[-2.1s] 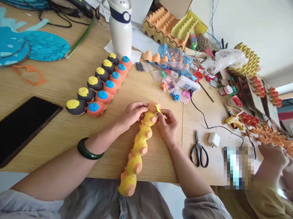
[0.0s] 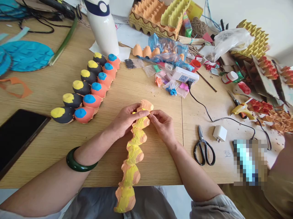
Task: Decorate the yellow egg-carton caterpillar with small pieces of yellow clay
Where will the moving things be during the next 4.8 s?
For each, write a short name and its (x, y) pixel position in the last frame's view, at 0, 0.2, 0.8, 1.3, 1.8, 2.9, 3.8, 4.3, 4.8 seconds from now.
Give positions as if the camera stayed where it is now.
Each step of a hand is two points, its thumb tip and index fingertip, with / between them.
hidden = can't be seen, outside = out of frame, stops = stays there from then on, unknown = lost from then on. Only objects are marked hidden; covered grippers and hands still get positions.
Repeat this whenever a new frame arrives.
yellow and orange egg-carton caterpillar: (134, 154) (132, 153) (123, 151) (123, 152) (124, 152) (128, 158) (131, 161) (130, 161) (127, 162)
thin strip of yellow clay: (146, 111) (146, 113) (148, 112) (151, 112) (151, 113) (154, 119) (154, 121) (154, 122) (153, 124)
left hand: (151, 112)/(147, 111) (150, 110)/(144, 112) (147, 106)/(145, 113) (146, 107)/(148, 116) (149, 106)/(149, 115) (153, 117)/(149, 118) (154, 115)/(152, 119) (154, 118)/(153, 120) (150, 118)/(148, 123)
right hand: (148, 115)/(148, 116) (147, 115)/(146, 116) (151, 113)/(153, 113) (154, 111)/(154, 107) (156, 112)/(154, 109) (160, 106)/(154, 113) (157, 108)/(153, 115) (158, 108)/(153, 115) (157, 110)/(153, 117)

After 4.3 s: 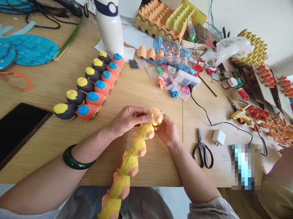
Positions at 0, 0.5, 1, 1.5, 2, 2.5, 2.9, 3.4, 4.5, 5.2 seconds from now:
yellow and orange egg-carton caterpillar: (131, 161) (129, 162) (129, 164) (130, 162) (125, 161) (125, 158) (123, 159) (126, 156) (119, 157) (125, 156)
small lump of yellow clay: hidden hidden hidden (135, 119) hidden hidden hidden hidden hidden (135, 113)
left hand: (157, 119)/(155, 121) (153, 119)/(150, 123) (152, 118)/(148, 125) (152, 109)/(148, 122) (153, 120)/(149, 122) (151, 116)/(153, 115) (153, 120)/(152, 115) unknown
right hand: (160, 109)/(155, 116) (159, 111)/(155, 118) (158, 113)/(152, 118) (159, 111)/(155, 117) (158, 111)/(155, 116) (158, 108)/(160, 115) (157, 109)/(156, 116) (159, 108)/(158, 113) (155, 112)/(153, 118) (160, 108)/(157, 115)

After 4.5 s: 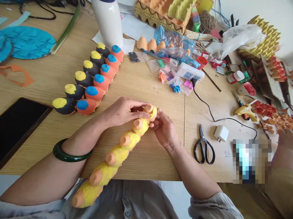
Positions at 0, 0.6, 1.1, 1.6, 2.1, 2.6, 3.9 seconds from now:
yellow and orange egg-carton caterpillar: (120, 152) (126, 151) (128, 148) (126, 149) (127, 148) (128, 150) (124, 152)
thin strip of yellow clay: (153, 114) (158, 114) (158, 108) (159, 107) (160, 105) hidden hidden
left hand: (152, 115)/(152, 110) (150, 114)/(157, 100) unknown
right hand: (156, 107)/(154, 113) (161, 103)/(158, 110) (151, 117)/(158, 93) (156, 111)/(157, 99) (168, 107)/(159, 98) (163, 106)/(160, 101) (160, 112)/(158, 99)

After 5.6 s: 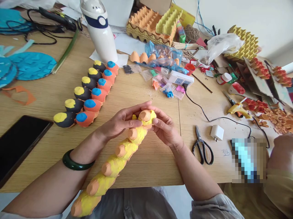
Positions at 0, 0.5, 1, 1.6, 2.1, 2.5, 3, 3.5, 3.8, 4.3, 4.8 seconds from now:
yellow and orange egg-carton caterpillar: (118, 161) (118, 162) (115, 161) (115, 162) (123, 155) (129, 160) (124, 161) (123, 161) (124, 160) (121, 159) (118, 160)
left hand: (146, 122)/(153, 104) (146, 126)/(152, 102) (149, 132)/(154, 103) (149, 132)/(154, 102) (147, 117)/(145, 96) (146, 118)/(151, 105) (146, 120)/(148, 104) unknown
right hand: (152, 119)/(148, 108) (154, 116)/(146, 110) (154, 122)/(148, 111) (151, 121)/(150, 117) (157, 108)/(151, 111) (155, 114)/(154, 120) (151, 115)/(150, 121) (149, 116)/(148, 122) (149, 116)/(147, 122) (143, 121)/(142, 119) (141, 123)/(140, 121)

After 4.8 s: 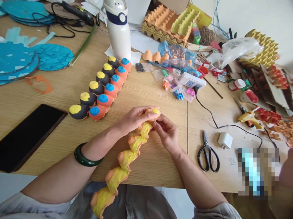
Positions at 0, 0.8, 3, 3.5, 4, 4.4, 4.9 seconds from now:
yellow and orange egg-carton caterpillar: (128, 157) (127, 158) (124, 164) (131, 163) (137, 163) (136, 166) (140, 166)
left hand: (160, 113)/(162, 110) (159, 113)/(159, 106) (157, 114)/(157, 106) (152, 108)/(153, 101) (157, 105)/(160, 108) (159, 109)/(158, 119) (157, 113)/(161, 104)
right hand: (152, 123)/(150, 121) (152, 125)/(149, 124) (151, 126)/(151, 126) (155, 121)/(154, 122) (164, 115)/(159, 120) (162, 119)/(158, 120) (163, 115)/(156, 118)

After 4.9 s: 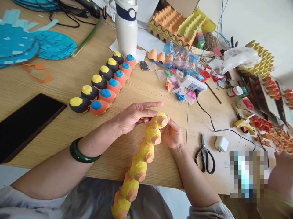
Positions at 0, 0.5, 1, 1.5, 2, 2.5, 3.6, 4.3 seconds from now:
left hand: (161, 113)/(164, 104) (162, 115)/(165, 96) (162, 117)/(166, 100) (163, 122)/(164, 91) (164, 125)/(165, 89) (163, 124)/(168, 98) (163, 123)/(165, 98) (161, 122)/(165, 98)

